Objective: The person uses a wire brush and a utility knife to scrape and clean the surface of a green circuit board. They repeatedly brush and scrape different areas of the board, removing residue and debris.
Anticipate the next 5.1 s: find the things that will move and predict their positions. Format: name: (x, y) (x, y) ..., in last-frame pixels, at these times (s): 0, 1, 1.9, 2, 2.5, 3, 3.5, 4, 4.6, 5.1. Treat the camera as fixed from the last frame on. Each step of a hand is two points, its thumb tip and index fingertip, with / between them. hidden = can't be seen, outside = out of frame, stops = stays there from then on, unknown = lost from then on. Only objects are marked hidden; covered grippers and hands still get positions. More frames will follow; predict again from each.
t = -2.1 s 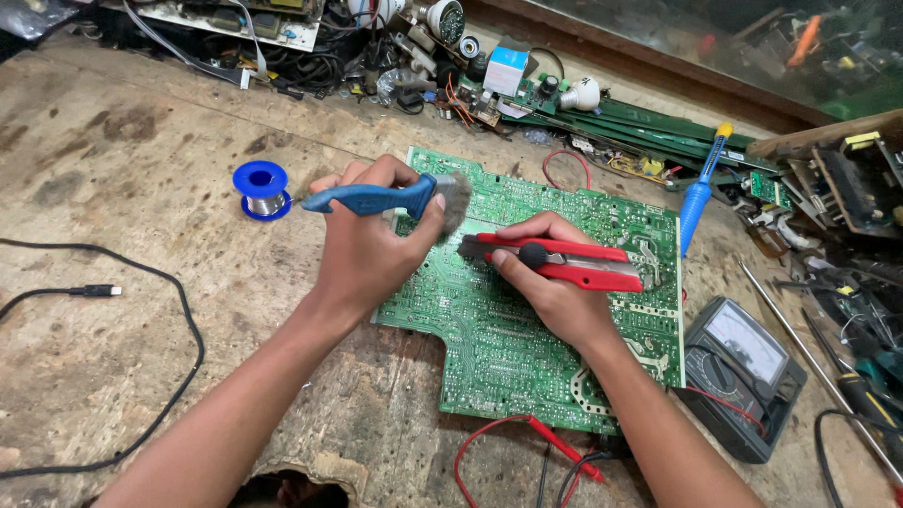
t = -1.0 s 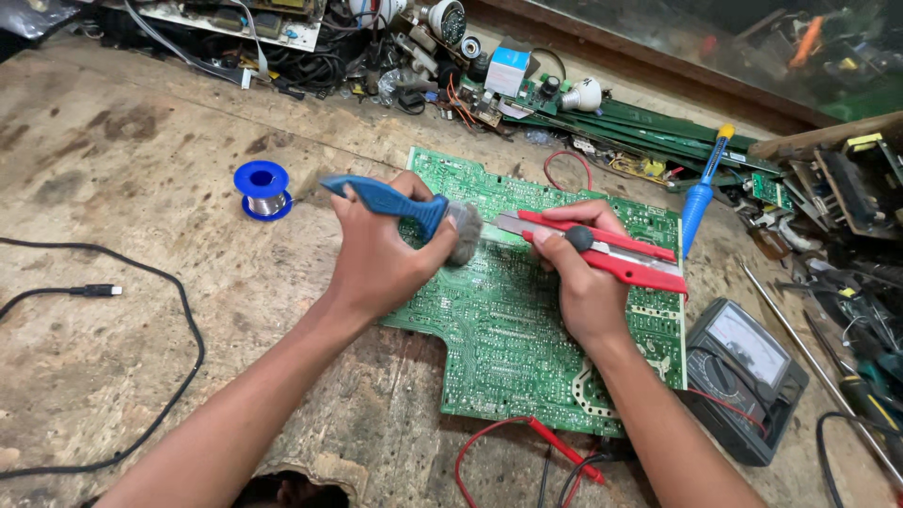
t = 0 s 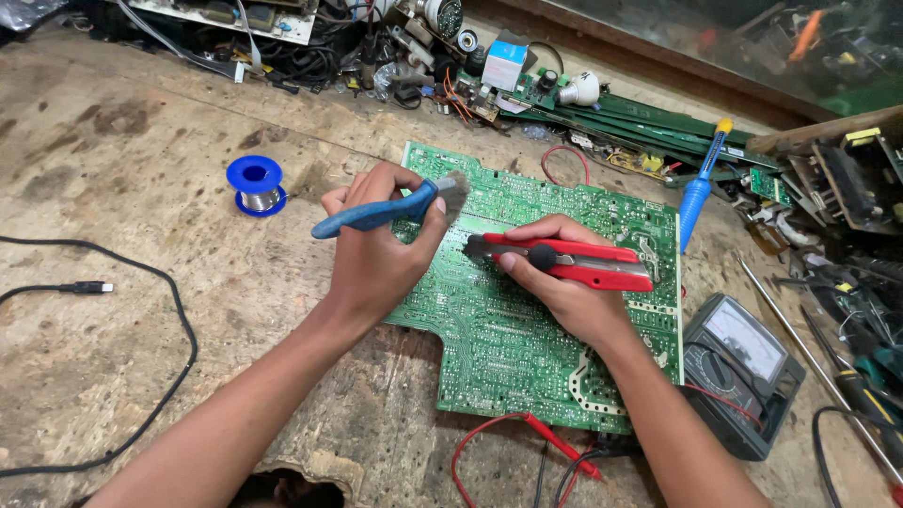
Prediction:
blue-handled brush: (398, 210) (401, 210) (400, 209) (399, 208) (404, 210) (390, 205) (388, 207) (390, 207) (402, 206) (370, 188)
red utility knife: (560, 261) (565, 265) (561, 266) (565, 265) (589, 254) (558, 271) (562, 269) (564, 266) (592, 254) (554, 272)
left hand: (439, 204)/(423, 196) (442, 204)/(426, 199) (445, 205)/(427, 199) (445, 205)/(426, 199) (454, 220)/(432, 214) (434, 201)/(416, 195) (434, 202)/(414, 199) (436, 203)/(417, 199) (440, 212)/(424, 207) (416, 189)/(397, 185)
right hand: (503, 257)/(510, 233) (506, 259)/(512, 237) (505, 260)/(509, 237) (507, 260)/(513, 236) (532, 238)/(542, 219) (499, 263)/(506, 240) (506, 263)/(510, 240) (506, 262)/(512, 240) (539, 236)/(547, 220) (501, 264)/(509, 243)

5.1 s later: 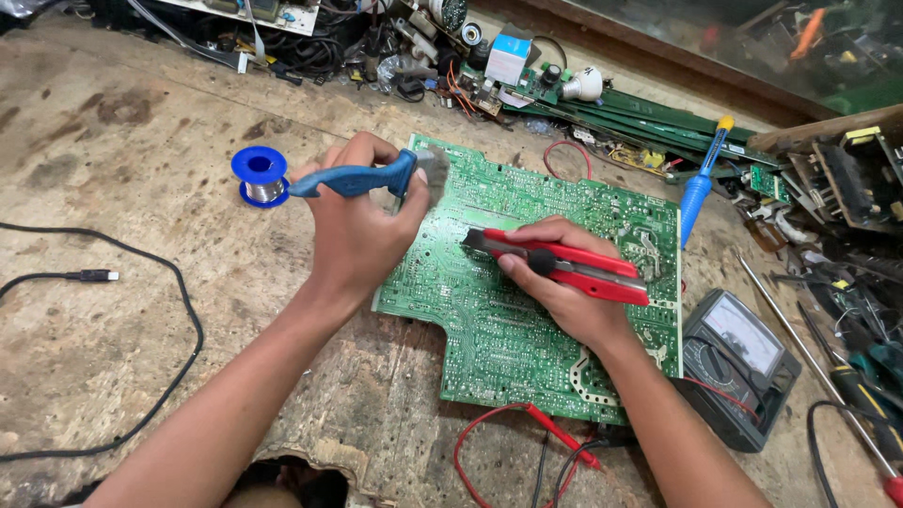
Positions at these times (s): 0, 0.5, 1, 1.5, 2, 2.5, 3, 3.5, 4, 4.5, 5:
blue-handled brush: (377, 178) (385, 187) (408, 201) (388, 189) (396, 197) (396, 198) (409, 205) (399, 198) (405, 206) (402, 203) (415, 208)
red utility knife: (557, 264) (555, 263) (591, 250) (582, 258) (549, 267) (553, 269) (576, 262) (562, 269) (567, 258) (567, 257) (586, 253)
left hand: (422, 180)/(403, 176) (427, 181)/(409, 180) (454, 216)/(434, 208) (434, 185)/(419, 180) (439, 189)/(420, 185) (441, 190)/(423, 186) (447, 203)/(432, 197) (447, 196)/(428, 189) (454, 211)/(435, 205) (450, 209)/(430, 205) (456, 214)/(438, 207)
right hand: (506, 255)/(513, 235) (505, 259)/(510, 235) (534, 235)/(543, 218) (528, 240)/(537, 221) (495, 254)/(503, 233) (499, 255)/(505, 237) (521, 240)/(530, 225) (506, 256)/(511, 241) (511, 253)/(516, 231) (514, 251)/(520, 229) (532, 243)/(538, 228)

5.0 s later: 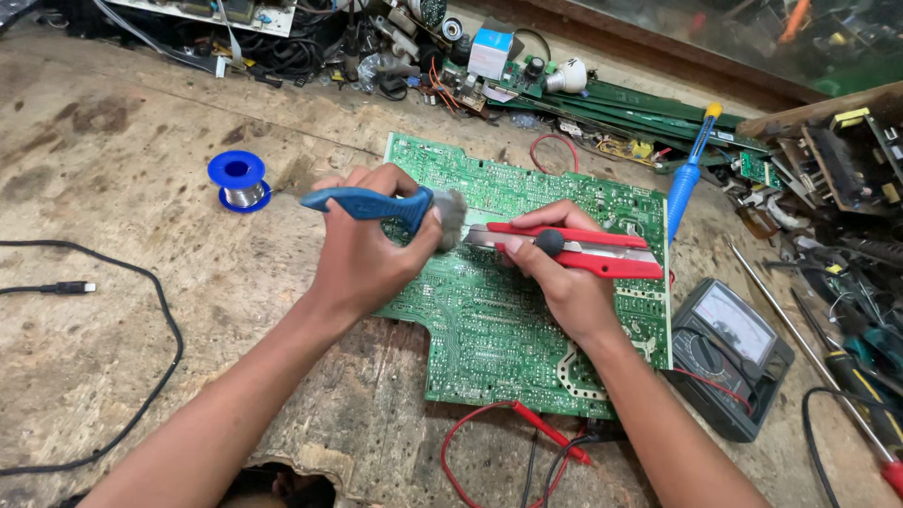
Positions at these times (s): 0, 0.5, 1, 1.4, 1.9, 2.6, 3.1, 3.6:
blue-handled brush: (391, 207) (364, 193) (374, 201) (354, 187) (359, 193) (364, 187) (370, 205) (420, 230)
red utility knife: (567, 247) (539, 263) (546, 260) (539, 262) (534, 261) (576, 244) (712, 251) (550, 288)
left hand: (433, 213)/(413, 206) (414, 189)/(394, 183) (425, 208)/(406, 199) (408, 191)/(390, 186) (413, 202)/(393, 197) (417, 204)/(397, 198) (405, 188)/(390, 184) (463, 226)/(457, 199)
right hand: (512, 239)/(518, 223) (483, 259)/(488, 240) (488, 255)/(496, 238) (483, 258)/(490, 236) (479, 259)/(483, 233) (519, 234)/(528, 217) (644, 205)/(666, 201) (545, 311)/(558, 268)

